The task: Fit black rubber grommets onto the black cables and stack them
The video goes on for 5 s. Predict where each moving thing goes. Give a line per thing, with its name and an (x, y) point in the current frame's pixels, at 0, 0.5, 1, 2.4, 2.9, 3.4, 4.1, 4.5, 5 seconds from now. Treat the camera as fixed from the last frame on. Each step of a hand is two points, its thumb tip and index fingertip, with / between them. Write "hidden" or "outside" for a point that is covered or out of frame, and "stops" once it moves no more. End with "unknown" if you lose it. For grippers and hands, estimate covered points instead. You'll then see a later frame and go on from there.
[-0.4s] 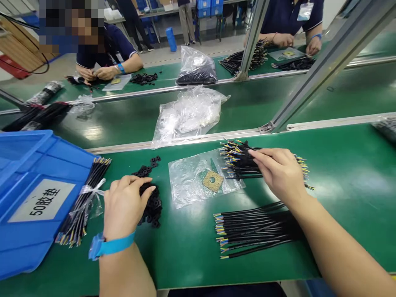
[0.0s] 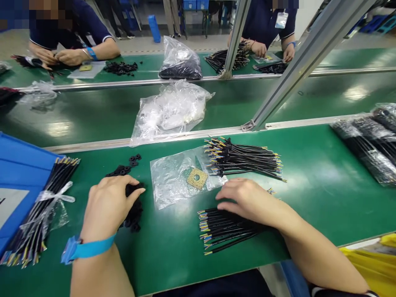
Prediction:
black cable: hidden hidden (237, 187) (232, 192) (230, 197) (229, 205) (249, 165) (250, 156) hidden
black rubber grommet: hidden (155, 180) (161, 180) (193, 186) (197, 194) (202, 207) (224, 156) (228, 148) hidden
left hand: (139, 186)/(135, 186) (159, 183)/(151, 186) (166, 183)/(161, 178) (193, 192)/(194, 181) (198, 197)/(197, 193) (201, 206)/(203, 205) (125, 180)/(122, 180) (144, 184)/(143, 184) (143, 174)/(142, 166)
right hand: (219, 202)/(219, 199) (218, 212)/(214, 211) (214, 185)/(208, 187) (213, 196)/(205, 188) (214, 198)/(209, 193) (204, 207)/(204, 210) (235, 167)/(227, 161) (233, 160)/(231, 153) (222, 212)/(222, 212)

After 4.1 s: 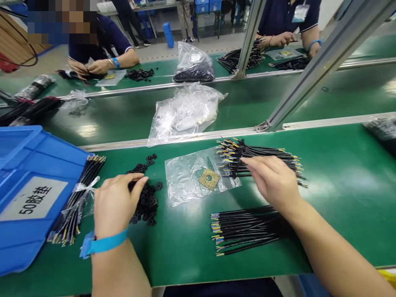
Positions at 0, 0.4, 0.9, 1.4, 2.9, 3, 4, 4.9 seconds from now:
black cable: (265, 167) (266, 157) hidden hidden hidden hidden hidden hidden
black rubber grommet: (238, 157) (242, 149) hidden hidden hidden hidden hidden hidden
black cable: hidden hidden hidden (256, 188) (246, 195) (246, 195) (241, 210) (269, 192)
black rubber grommet: hidden hidden (159, 169) (163, 168) (201, 184) (201, 184) (217, 210) (238, 192)
left hand: (144, 177)/(141, 177) (160, 181)/(159, 181) (160, 172)/(159, 164) (166, 173)/(160, 162) (206, 188)/(203, 180) (206, 188)/(203, 180) (222, 215)/(223, 204) (156, 174)/(149, 165)
right hand: (250, 168)/(241, 162) (248, 161)/(245, 154) (235, 214)/(235, 214) (228, 185)/(225, 185) (237, 198)/(220, 187) (236, 199)/(220, 187) (225, 209)/(220, 212) (246, 191)/(246, 192)

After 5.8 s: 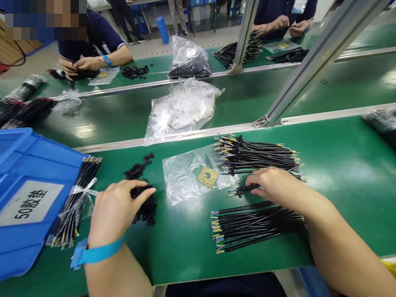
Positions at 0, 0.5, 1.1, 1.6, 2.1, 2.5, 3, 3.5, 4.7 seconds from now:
black cable: (266, 186) (272, 147) hidden hidden hidden hidden hidden hidden hidden
black rubber grommet: (240, 191) (255, 144) hidden hidden hidden hidden hidden hidden hidden
black cable: hidden hidden hidden (252, 185) (256, 184) (243, 186) (247, 190) (242, 194) (240, 207)
black rubber grommet: hidden hidden hidden (178, 181) (185, 176) (193, 180) (195, 181) (205, 192) (216, 204)
left hand: (151, 187)/(145, 184) (150, 197)/(152, 198) (159, 187)/(159, 191) (176, 183)/(179, 182) (187, 179)/(184, 169) (192, 178)/(194, 171) (198, 182)/(197, 174) (210, 197)/(205, 173) (218, 210)/(215, 178)
right hand: (253, 188)/(249, 187) (263, 147)/(258, 142) (238, 212)/(239, 210) (228, 182)/(224, 184) (232, 183)/(226, 183) (232, 187)/(218, 181) (235, 196)/(216, 187) (229, 197)/(219, 193) (218, 206)/(216, 208)

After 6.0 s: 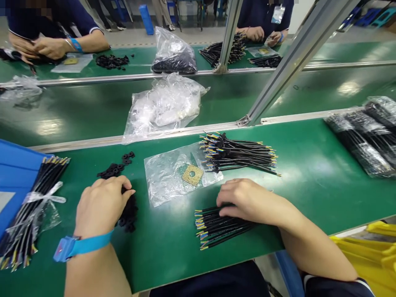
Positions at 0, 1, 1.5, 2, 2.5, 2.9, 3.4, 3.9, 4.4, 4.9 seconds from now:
black cable: hidden (237, 184) (241, 185) (235, 180) (227, 186) (227, 188) (229, 188) (225, 195) (224, 200) (233, 183)
black rubber grommet: hidden (129, 188) (159, 189) (164, 176) (178, 180) (178, 181) (186, 184) (194, 193) (200, 200) (207, 184)
left hand: (129, 186)/(129, 189) (129, 187)/(131, 188) (157, 189)/(157, 190) (166, 179)/(164, 175) (179, 179)/(179, 174) (179, 179)/(180, 174) (188, 186)/(188, 178) (192, 195)/(192, 191) (198, 202)/(199, 197) (183, 202)/(181, 184)
right hand: (220, 210)/(221, 206) (214, 181)/(209, 183) (219, 182)/(213, 184) (214, 179)/(207, 181) (215, 186)/(202, 184) (216, 195)/(202, 190) (215, 190)/(202, 185) (209, 194)/(205, 192) (205, 200)/(202, 200) (214, 185)/(211, 184)

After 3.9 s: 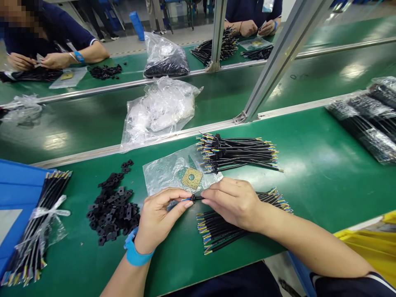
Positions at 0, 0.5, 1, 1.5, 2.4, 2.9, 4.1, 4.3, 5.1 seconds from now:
black cable: (224, 197) (222, 204) (231, 185) (245, 166) hidden hidden hidden hidden hidden
black rubber grommet: (192, 198) (198, 204) (204, 188) (222, 156) hidden hidden hidden hidden hidden
black cable: hidden hidden hidden hidden (230, 194) (240, 187) (225, 192) (226, 192) (222, 200)
black rubber grommet: hidden hidden hidden hidden (131, 186) (145, 180) (180, 193) (179, 194) (192, 202)
left hand: (190, 200)/(191, 196) (196, 207)/(197, 202) (181, 208)/(178, 190) (120, 193)/(115, 194) (133, 187)/(131, 186) (147, 184)/(143, 180) (183, 197)/(178, 190) (181, 197)/(178, 191) (193, 205)/(191, 199)
right hand: (206, 199)/(203, 196) (202, 205)/(200, 205) (211, 188)/(209, 187) (223, 162)/(227, 163) (214, 202)/(212, 203) (212, 184)/(211, 186) (211, 194)/(200, 190) (212, 196)/(201, 189) (204, 203)/(201, 202)

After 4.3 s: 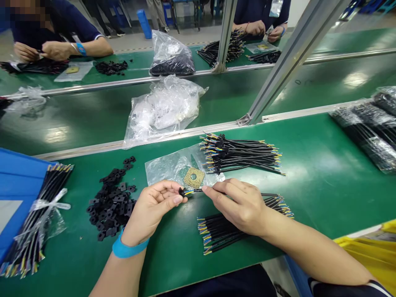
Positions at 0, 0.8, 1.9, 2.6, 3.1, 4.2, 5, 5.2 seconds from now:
black cable: (229, 192) (225, 201) (247, 160) hidden hidden hidden hidden hidden
black rubber grommet: (182, 192) (194, 201) (225, 158) hidden hidden hidden hidden hidden
black cable: hidden hidden hidden hidden hidden (235, 183) (228, 191) (229, 190)
black rubber grommet: hidden hidden hidden (139, 180) (144, 177) (170, 182) (179, 185) (180, 185)
left hand: (183, 195)/(180, 189) (195, 204)/(193, 198) (125, 188)/(127, 184) (140, 181)/(139, 179) (144, 179)/(143, 174) (172, 186)/(168, 179) (183, 189)/(178, 182) (184, 190)/(180, 183)
right hand: (215, 196)/(204, 189) (207, 202)/(204, 201) (231, 161)/(229, 159) (218, 218)/(218, 213) (217, 212)/(220, 213) (213, 183)/(202, 180) (213, 196)/(197, 193) (212, 199)/(198, 195)

